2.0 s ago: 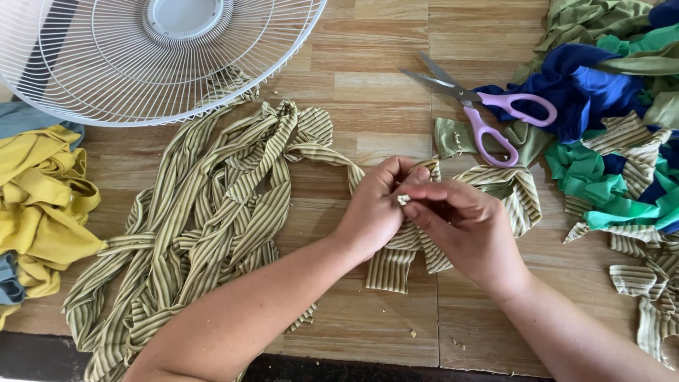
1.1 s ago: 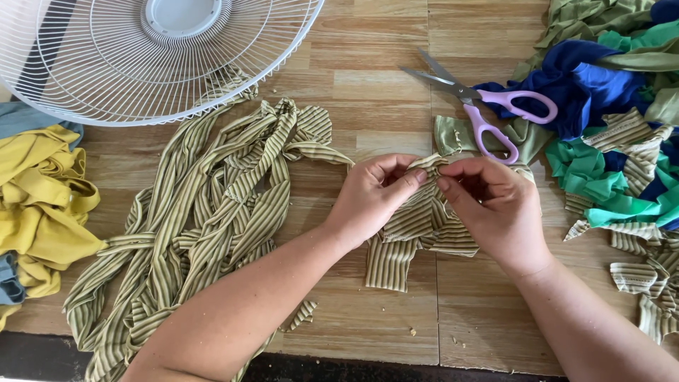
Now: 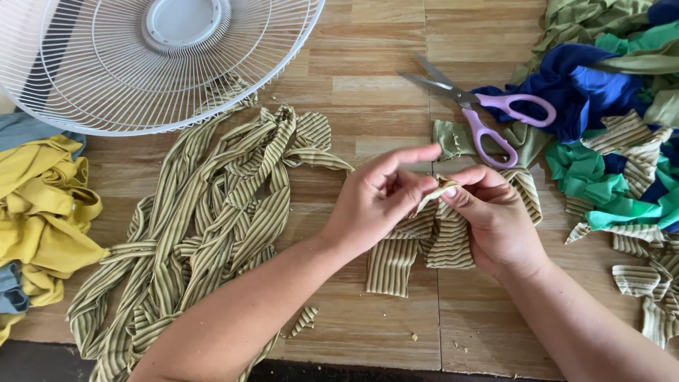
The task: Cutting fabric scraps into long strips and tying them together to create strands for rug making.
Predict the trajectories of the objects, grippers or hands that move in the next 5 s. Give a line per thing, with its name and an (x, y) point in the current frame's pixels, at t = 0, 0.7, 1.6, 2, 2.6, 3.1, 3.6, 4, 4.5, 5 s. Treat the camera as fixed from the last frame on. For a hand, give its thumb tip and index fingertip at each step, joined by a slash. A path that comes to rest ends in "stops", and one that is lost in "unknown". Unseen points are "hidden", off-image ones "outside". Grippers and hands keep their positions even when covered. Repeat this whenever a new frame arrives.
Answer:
long olive striped fabric strip: (440, 223) (396, 213) (394, 211) (504, 209) (438, 242) (428, 233) (428, 243) (427, 239) (420, 228) (425, 231)
left hand: (433, 183)/(438, 157) (348, 106)/(356, 105) (302, 101)/(311, 102) (462, 270)/(491, 234) (440, 216)/(448, 208) (427, 180)/(427, 149) (443, 204)/(439, 196) (434, 190)/(428, 195) (413, 175)/(404, 180) (425, 194)/(413, 181)
right hand: (448, 190)/(452, 184) (419, 235)/(419, 203) outside/(661, 103) (561, 181)/(554, 168) (490, 172)/(489, 171) (446, 194)/(443, 186) (456, 190)/(451, 195) (443, 192)/(447, 186) (474, 180)/(457, 157) (445, 190)/(444, 180)

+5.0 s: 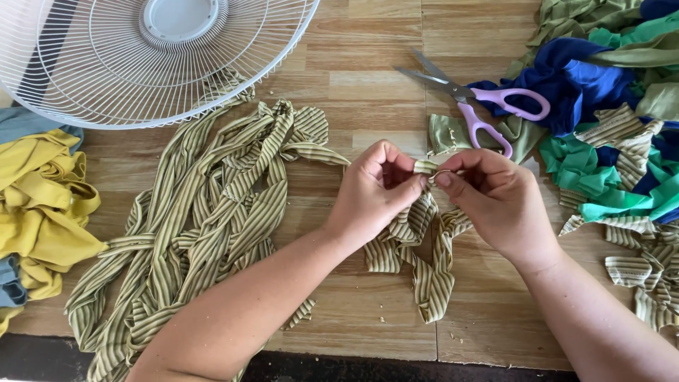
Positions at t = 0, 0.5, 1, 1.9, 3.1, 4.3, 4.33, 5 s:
long olive striped fabric strip: (422, 223) (421, 226) (423, 229) (440, 230) (427, 228) (432, 229) (433, 229) (418, 240)
left hand: (423, 186)/(411, 173) (428, 179)/(412, 162) (424, 187)/(403, 169) (437, 194)/(446, 173) (429, 185)/(433, 172) (431, 190)/(441, 168) (435, 193)/(444, 162) (429, 192)/(422, 214)
right hand: (443, 182)/(442, 172) (441, 185)/(440, 183) (440, 192)/(445, 166) (462, 194)/(470, 190) (442, 186)/(449, 176) (436, 190)/(440, 186) (435, 191)/(439, 186) (491, 149)/(479, 160)

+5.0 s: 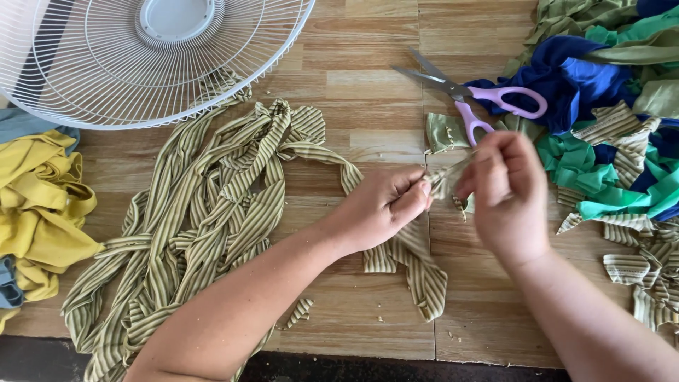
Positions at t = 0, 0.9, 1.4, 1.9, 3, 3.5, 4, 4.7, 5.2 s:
long olive striped fabric strip: (416, 239) (446, 145) (402, 134) (427, 152) (476, 155) (469, 124) (502, 161) (435, 218) (403, 168)
left hand: (426, 191)/(420, 212) (380, 151)/(371, 179) (344, 124)/(352, 140) (366, 133)/(355, 146) (407, 186)/(413, 191) (357, 131)/(355, 140) (392, 165)/(407, 165) (396, 177)/(395, 189) (353, 155)/(368, 161)
right hand: (490, 147)/(477, 157) (614, 111)/(605, 130) (549, 125)/(579, 100) (535, 127)/(535, 149) (421, 199)/(425, 159) (676, 100)/(641, 134) (427, 187)/(424, 152) (468, 249)/(493, 269) (421, 216)/(426, 184)

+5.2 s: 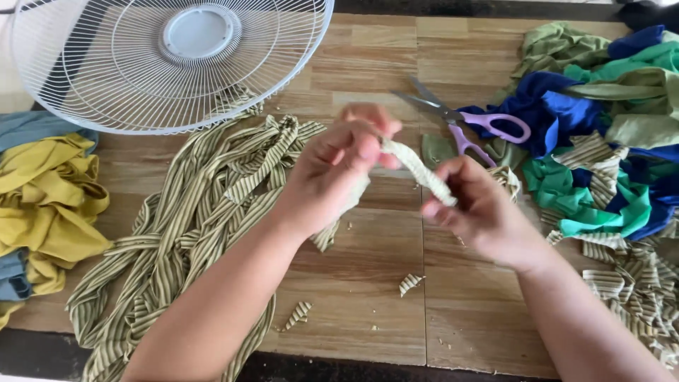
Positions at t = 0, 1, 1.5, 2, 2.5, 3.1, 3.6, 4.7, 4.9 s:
long olive striped fabric strip: (414, 168) (389, 102) (278, 161) (326, 144) (314, 106) (320, 107) (326, 101) (278, 129) (278, 129)
short striped fabric scrap: (594, 161) (594, 161) (594, 161) (594, 161) (594, 161) (594, 161) (594, 161) (540, 197) (508, 203)
plain olive fabric scrap: (505, 206) (505, 206) (505, 206) (505, 206) (505, 206) (505, 206) (569, 191) hidden hidden
left hand: (373, 151)/(385, 157) (368, 170)/(375, 172) (190, 152)/(184, 141) (301, 174)/(309, 178) (311, 139)/(311, 119) (315, 140)/(319, 123) (318, 136)/(321, 121) (550, 236)/(606, 158) (529, 170)/(544, 161)
right hand: (428, 216)/(434, 186) outside (372, 160)/(387, 107) (337, 217)/(332, 181) (376, 302)/(382, 307) (362, 245)/(365, 201) (548, 268)/(565, 224) (547, 219)/(543, 208) (529, 225)/(542, 192)

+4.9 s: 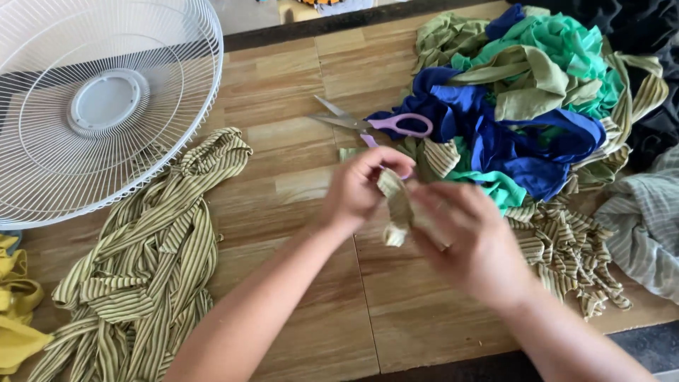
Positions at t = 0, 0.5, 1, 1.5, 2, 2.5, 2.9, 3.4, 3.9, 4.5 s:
short striped fabric scrap: (396, 207) (406, 228) (454, 174) (405, 183) hidden hidden hidden hidden hidden hidden
beige striped fabric strip: (642, 95) (642, 95) (642, 95) (619, 91) (567, 113) (422, 135) (405, 152) (409, 157) (533, 193) (488, 217)
mint green fabric strip: (557, 48) (557, 48) (557, 48) (557, 48) (557, 48) (463, 78) (449, 80) (457, 78) (458, 74) (451, 95)
left hand: (409, 172)/(416, 162) (411, 219)/(416, 215) (464, 179)/(472, 162) (465, 231)/(479, 202) (452, 199)/(443, 147) (355, 117)/(341, 96) (342, 105)/(315, 80) (404, 147)/(374, 84) (387, 145)/(377, 95) (323, 97)/(319, 82)
right hand: (413, 225)/(411, 194) (512, 187)/(508, 174) (511, 184)/(501, 164) (580, 123)/(567, 98) (540, 109)/(536, 92) (498, 109)/(484, 98) (489, 192)/(461, 175) (386, 210)/(393, 175) (564, 167)/(550, 145) (491, 202)/(492, 187)

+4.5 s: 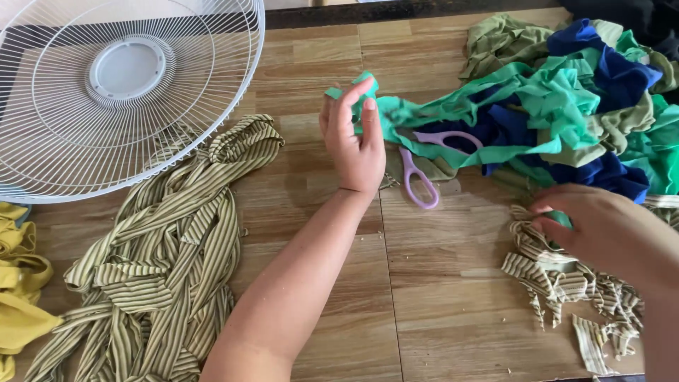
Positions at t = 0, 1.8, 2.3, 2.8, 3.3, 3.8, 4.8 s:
mint green fabric strip: (509, 106) (584, 62) (576, 50) (566, 36) (457, 71) (466, 52) (451, 72)
royal blue fabric piece: (541, 154) (541, 154) (541, 154) (541, 154) (541, 154) (541, 154) (569, 82)
left hand: (375, 101)/(373, 83) (438, 150)/(449, 137) (438, 149)/(448, 133) (433, 148)/(443, 130) (438, 147)/(444, 125) (439, 147)/(447, 136) (446, 153)/(439, 114)
right hand: (541, 228)/(540, 211) (584, 55)/(573, 27) unknown

